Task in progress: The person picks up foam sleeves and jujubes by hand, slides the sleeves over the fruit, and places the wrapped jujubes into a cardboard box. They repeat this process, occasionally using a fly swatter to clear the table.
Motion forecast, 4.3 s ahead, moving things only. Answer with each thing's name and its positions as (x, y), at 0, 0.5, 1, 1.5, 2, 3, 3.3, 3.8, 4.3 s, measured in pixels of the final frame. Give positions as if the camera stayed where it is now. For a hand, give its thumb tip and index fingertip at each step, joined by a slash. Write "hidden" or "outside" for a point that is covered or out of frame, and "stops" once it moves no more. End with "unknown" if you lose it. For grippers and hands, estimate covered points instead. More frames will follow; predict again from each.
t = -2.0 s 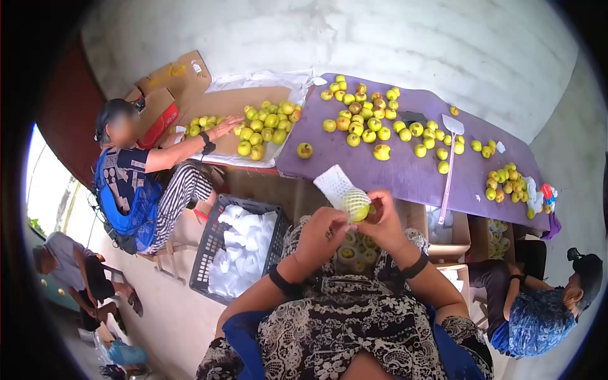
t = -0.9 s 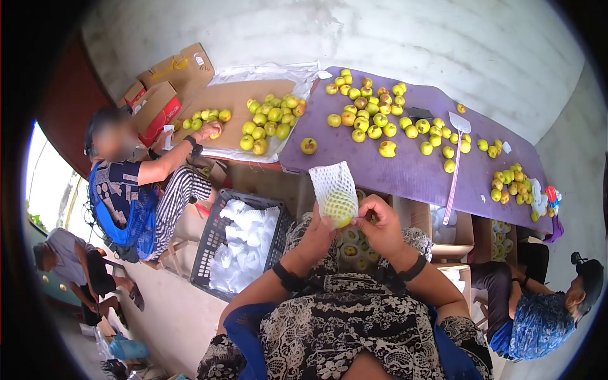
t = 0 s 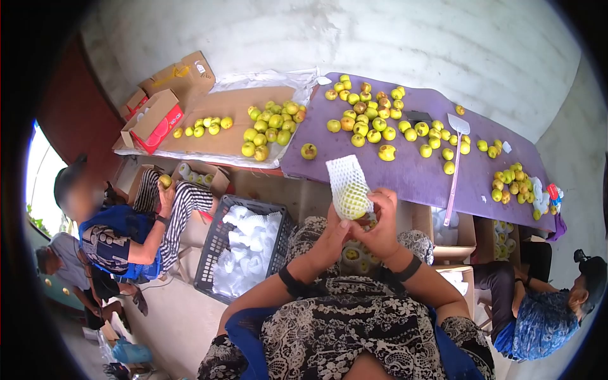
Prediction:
yellow-green jujube: (353, 201) (350, 194) (353, 185) (346, 190) (339, 196) (349, 200) (340, 185) (358, 195) hidden
white foam net sleeve: (348, 185) (345, 176) (348, 171) (345, 175) (341, 191) (340, 200) (334, 189) (355, 196) hidden
left hand: (346, 219)/(347, 193) (348, 211)/(348, 200) (330, 181)/(325, 163) (359, 208)/(338, 174) (345, 220)/(328, 179) (359, 223)/(334, 182) (352, 206)/(321, 170) (336, 215)/(329, 184) (241, 274)/(237, 274)
right hand: (350, 222)/(368, 195) (349, 213)/(364, 184) (351, 204)/(369, 176) (358, 206)/(371, 185) (374, 175)/(359, 171) (355, 223)/(332, 184) (361, 212)/(353, 161) (365, 208)/(358, 183) (364, 248)/(367, 232)

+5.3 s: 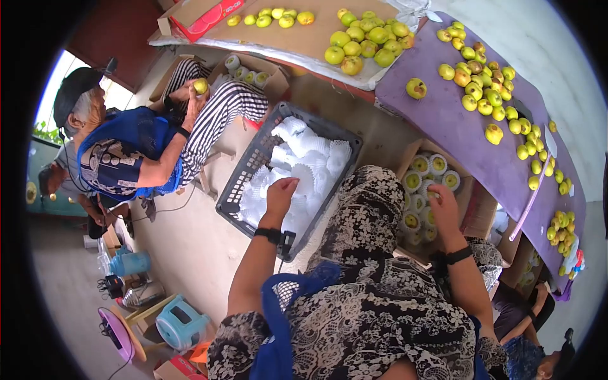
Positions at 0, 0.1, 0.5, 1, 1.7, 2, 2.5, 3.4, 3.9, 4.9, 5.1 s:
white foam net sleeve: (302, 179) (319, 176) (413, 215) (443, 232) (459, 243) (459, 230) (450, 236) (458, 237) (466, 234) (476, 238) (479, 240)
left hand: (296, 184)/(296, 182) (308, 185)/(309, 181) (404, 227)/(398, 220) (432, 243)/(433, 238) (442, 254)/(461, 237) (443, 238)/(448, 224) (443, 227)/(439, 218) (449, 232)/(454, 219) (462, 245)/(468, 217) (451, 256)/(458, 246) (457, 251)/(462, 241)
right hand: (430, 198)/(431, 189) (418, 198)/(417, 189) (417, 239)/(428, 226) (444, 246)/(447, 238) (474, 228)/(460, 228) (458, 246)/(459, 234) (470, 231)/(473, 222) (478, 243)/(484, 223) (476, 230)/(472, 215) (495, 248)/(481, 255) (506, 236)/(491, 251)

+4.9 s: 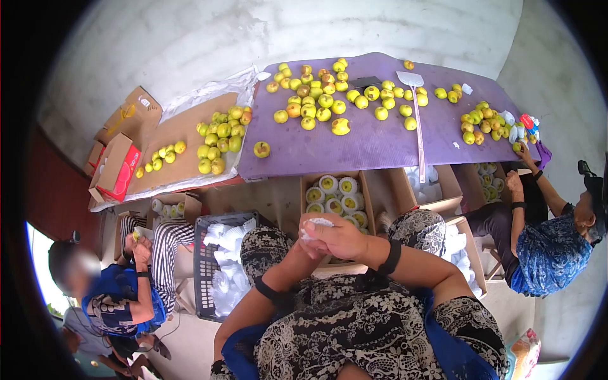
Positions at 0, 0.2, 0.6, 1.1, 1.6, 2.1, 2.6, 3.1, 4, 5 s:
white foam net sleeve: (315, 228) (319, 227) (298, 246) (247, 242) (243, 225) (253, 226) (253, 232) (257, 234) (279, 185) (299, 194)
yellow-green jujube: (308, 111) (308, 111) (308, 111) (308, 111) (308, 111) (308, 111) (312, 108) (305, 105) (323, 222) (334, 227)
left hand: (328, 253)/(328, 241) (326, 246)/(326, 236) (324, 248)/(320, 240) (265, 237)/(269, 245) (256, 229)/(254, 230) (263, 225)/(261, 223) (262, 225)/(257, 222) (262, 230)/(257, 225) (283, 191)/(269, 174) (302, 209)/(303, 208)
right hand: (306, 227)/(305, 239) (315, 210)/(314, 230) (294, 227)/(280, 211) (279, 362)/(229, 361) (314, 302)/(252, 302) (313, 129)/(313, 126) (305, 113)/(307, 103) (303, 107)/(309, 88) (335, 231)/(318, 196) (349, 236)/(326, 213)

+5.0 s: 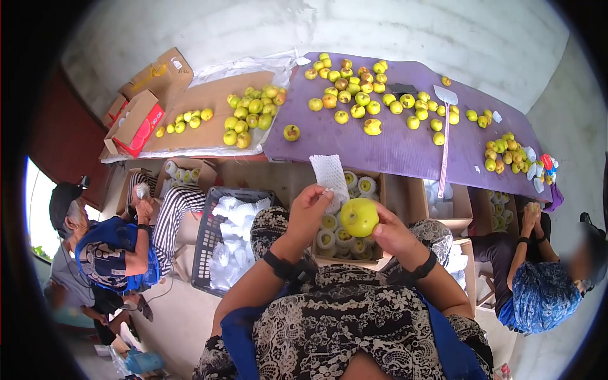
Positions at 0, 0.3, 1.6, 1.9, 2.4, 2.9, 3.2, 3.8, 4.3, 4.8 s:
white foam net sleeve: (330, 180) (341, 180) (336, 176) (351, 184) (357, 189) (336, 188) (336, 187) (344, 189) (345, 205) (341, 213)
yellow-green jujube: (359, 217) (352, 214) (357, 210) (369, 201) (370, 198) (352, 195) (347, 198) (352, 202) (345, 210) (340, 215)
left hand: (330, 195)/(331, 194) (340, 200)/(341, 200) (346, 195)/(346, 194) (362, 226)/(357, 212) (360, 229)/(360, 218) (327, 198)/(350, 187) (317, 190)/(351, 184) (342, 214)/(362, 195) (353, 234)/(333, 187) (347, 236)/(332, 196)
right hand: (375, 226)/(353, 202) (360, 230)/(354, 200) (356, 227)/(369, 186) (360, 220)/(371, 189) (364, 219)/(375, 186) (353, 216)/(364, 182) (352, 215)/(361, 187) (358, 218)/(367, 206) (388, 209)/(383, 203) (366, 212)/(358, 209)

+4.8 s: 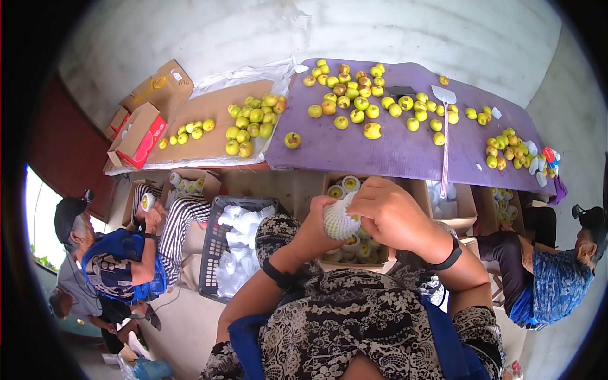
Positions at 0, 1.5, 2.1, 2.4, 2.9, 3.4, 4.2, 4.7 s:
white foam net sleeve: (342, 218) (351, 198) (367, 250) (365, 256) (362, 256) (362, 255) hidden hidden
yellow-green jujube: (341, 219) (355, 198) (367, 250) (365, 256) (362, 256) (362, 255) hidden hidden
white foam net sleeve: hidden hidden hidden hidden hidden (244, 241) (303, 241) (323, 258)
left hand: (350, 240)/(333, 201) (356, 221)/(341, 180) (237, 248)/(232, 246) (243, 277)/(238, 277) (264, 247)/(262, 242) (240, 248)/(239, 247) (295, 244)/(287, 232) (327, 265)/(323, 243)
right hand: (366, 216)/(358, 213) (363, 213)/(348, 182) (365, 252)/(369, 241) (368, 261)/(367, 244) (360, 256)/(362, 244) (360, 248)/(360, 240) (319, 247)/(304, 234) (338, 254)/(318, 248)

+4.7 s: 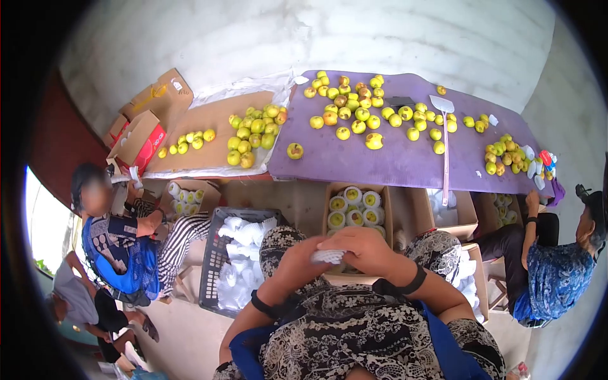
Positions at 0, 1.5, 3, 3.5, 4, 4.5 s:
pale pink fly swatter: (446, 148) (446, 148) (447, 133) (487, 114) (566, 104) (392, 105)
white foam net sleeve: (328, 256) (329, 259) (263, 223) stops
left hand: (332, 265)/(328, 242) (342, 260)/(346, 248) (279, 226)/(285, 239) stops
right hand: (343, 251)/(323, 243) (330, 260)/(313, 245) (443, 186)/(450, 177) (462, 165)/(469, 160) (527, 127)/(545, 124) (403, 157)/(406, 147)

